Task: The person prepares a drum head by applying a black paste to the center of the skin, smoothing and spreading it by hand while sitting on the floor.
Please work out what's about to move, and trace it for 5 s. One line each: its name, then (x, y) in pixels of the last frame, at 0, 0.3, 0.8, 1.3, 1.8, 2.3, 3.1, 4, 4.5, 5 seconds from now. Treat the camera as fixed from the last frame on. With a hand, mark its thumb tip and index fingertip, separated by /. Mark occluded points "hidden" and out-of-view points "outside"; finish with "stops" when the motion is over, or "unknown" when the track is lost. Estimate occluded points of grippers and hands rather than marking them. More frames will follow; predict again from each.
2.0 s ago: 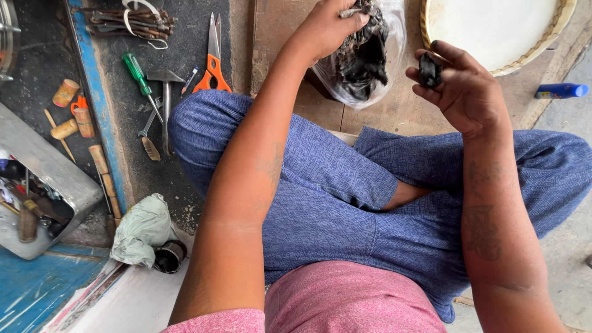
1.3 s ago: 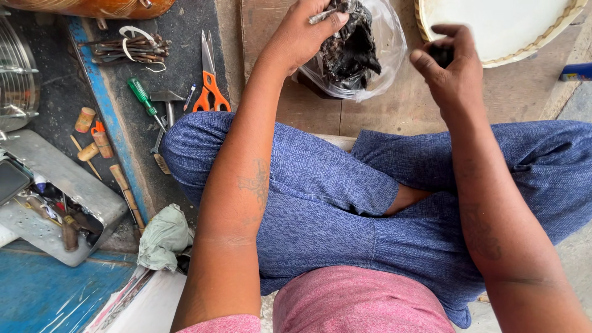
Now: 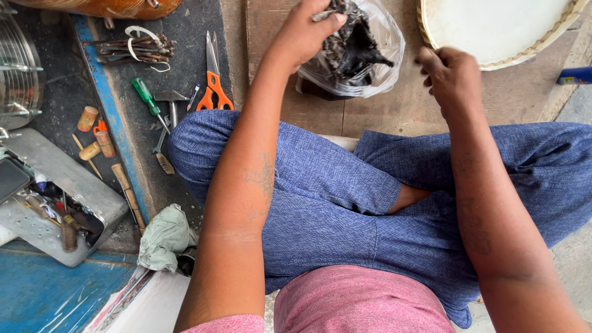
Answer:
clear plastic bag with black paste packet: (352, 51) (358, 48) (401, 48) (400, 59) (431, 40) (417, 29) (390, 10) (356, 45) (348, 44) (347, 27)
lump of black paste: hidden hidden hidden hidden hidden hidden hidden (438, 64) (430, 40) (453, 22)
left hand: (341, 20)/(339, 9) (344, 19)/outside (377, 35)/(389, 23) (370, 82)/(395, 52) (411, 83)/(408, 38) (387, 26)/(399, 10) (386, 86)/(388, 18) outside (338, 12)/(326, 13) (340, 48)/(356, 44)
right hand: (423, 53)/(418, 67) (402, 60)/(404, 71) (450, 51)/(445, 58) (460, 70)/(454, 78) (486, 45)/(474, 54) (502, 12)/(490, 14) (382, 76)/(385, 46) (425, 33)/(428, 45) (401, 41)/(408, 44) (440, 40)/outside

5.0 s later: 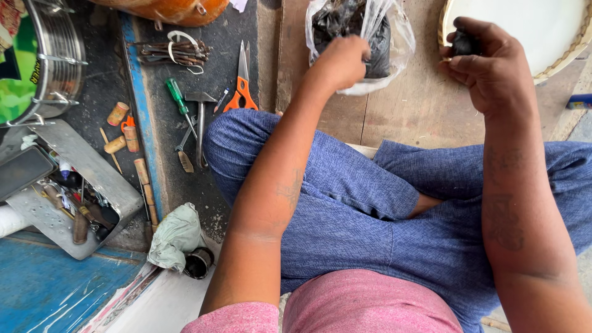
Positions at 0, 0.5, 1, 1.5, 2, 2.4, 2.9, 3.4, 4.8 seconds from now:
clear plastic bag with black paste packet: (365, 44) (356, 42) (387, 31) (398, 22) (378, 12) (204, 39) (155, 130) (122, 96) (122, 96)
lump of black paste: (463, 44) (450, 46) (444, 62) (450, 59) (458, 56) (468, 67) (522, 111) (590, 166) (559, 115)
left hand: (356, 66)/(370, 63) outside outside outside outside (177, 18)/(176, 14) (131, 104)/(78, 71) (339, 156)/(337, 135) (518, 124)/(552, 104)
right hand: (451, 59)/(456, 23) (447, 49)/(450, 30) (420, 57)/(420, 63) (397, 44)/(407, 6) (447, 69)/(451, 40) (471, 84)/(479, 54) (501, 109)/(504, 98) (562, 159)/(563, 134) (569, 120)/(575, 108)

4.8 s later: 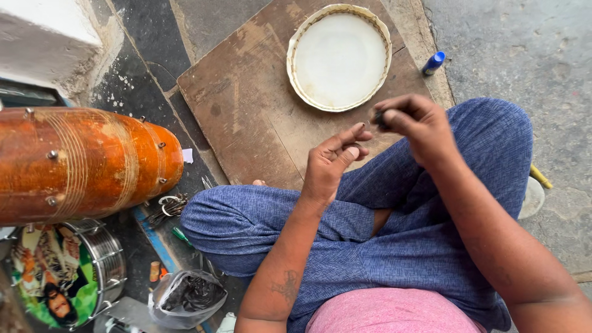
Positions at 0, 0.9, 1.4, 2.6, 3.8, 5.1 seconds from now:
lump of black paste: (380, 119) outside outside (469, 31) hidden hidden
small blue bottle: (433, 63) (446, 49) (465, 27) (433, 59) outside (485, 27)
left hand: (358, 150)/(362, 125) (446, 61)/(443, 40) (453, 30)/(457, 10) (429, 69)/(435, 54) outside/(447, 10) (465, 52)/(479, 31)
right hand: (388, 116)/(383, 108) outside outside (475, 23)/(473, 11) unknown

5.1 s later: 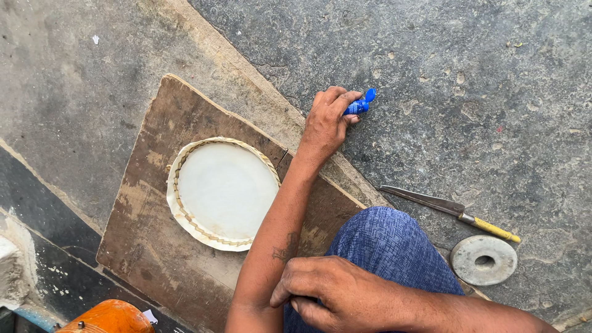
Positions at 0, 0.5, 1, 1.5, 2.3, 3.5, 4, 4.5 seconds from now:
lump of black paste: hidden hidden hidden hidden (305, 287) (412, 118) (415, 112) (401, 97)
small blue bottle: (355, 107) (352, 108) (353, 108) (352, 108) (341, 99) (328, 103) (326, 101) (319, 82)
left hand: (357, 119)/(360, 93) (350, 118)/(358, 96) (351, 116)/(359, 96) (352, 115)/(360, 95) (353, 110)/(353, 89) (331, 113)/(315, 76) (324, 96)/(321, 86) (322, 94)/(307, 66)
right hand: (299, 306)/(277, 300) (298, 305)/(278, 300) (297, 308)/(278, 304) (301, 304)/(280, 301) (302, 298)/(282, 294) (412, 131)/(430, 86) (417, 116)/(421, 95) (400, 109)/(402, 87)

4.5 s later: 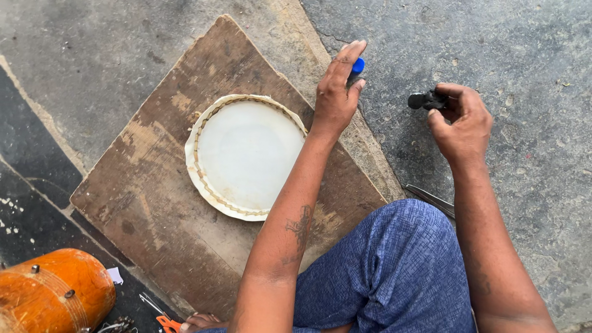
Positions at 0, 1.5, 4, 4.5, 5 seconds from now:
lump of black paste: (436, 100) (436, 82) hidden (460, 28) (466, 40)
small blue bottle: (354, 70) (377, 25) stops
left hand: (362, 79)/(365, 45) (270, 233)/(265, 216) (293, 161)/(291, 160) (267, 200)/(263, 191) (269, 201)/(275, 192)
right hand: (431, 111)/(439, 91) (443, 89)/(447, 73) unknown

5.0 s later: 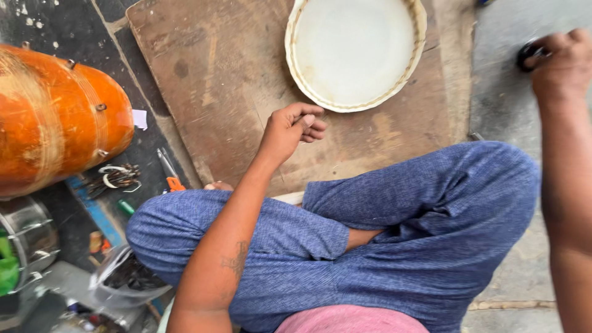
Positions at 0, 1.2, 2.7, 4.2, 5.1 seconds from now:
lump of black paste: (530, 56) (530, 43) (535, 53) (529, 50) (532, 57)
round white drum head: (355, 46) (355, 46) (355, 74) (351, 83) (352, 80)
left hand: (310, 118)/(318, 113) (352, 122)/(345, 126) (329, 110)/(322, 100) (332, 112)/(327, 104) (334, 114)/(329, 106)
right hand: (530, 70)/(536, 56) (525, 55)/(540, 40) (533, 59)/(548, 54) (544, 45)/(548, 39) (539, 59)/(544, 48)

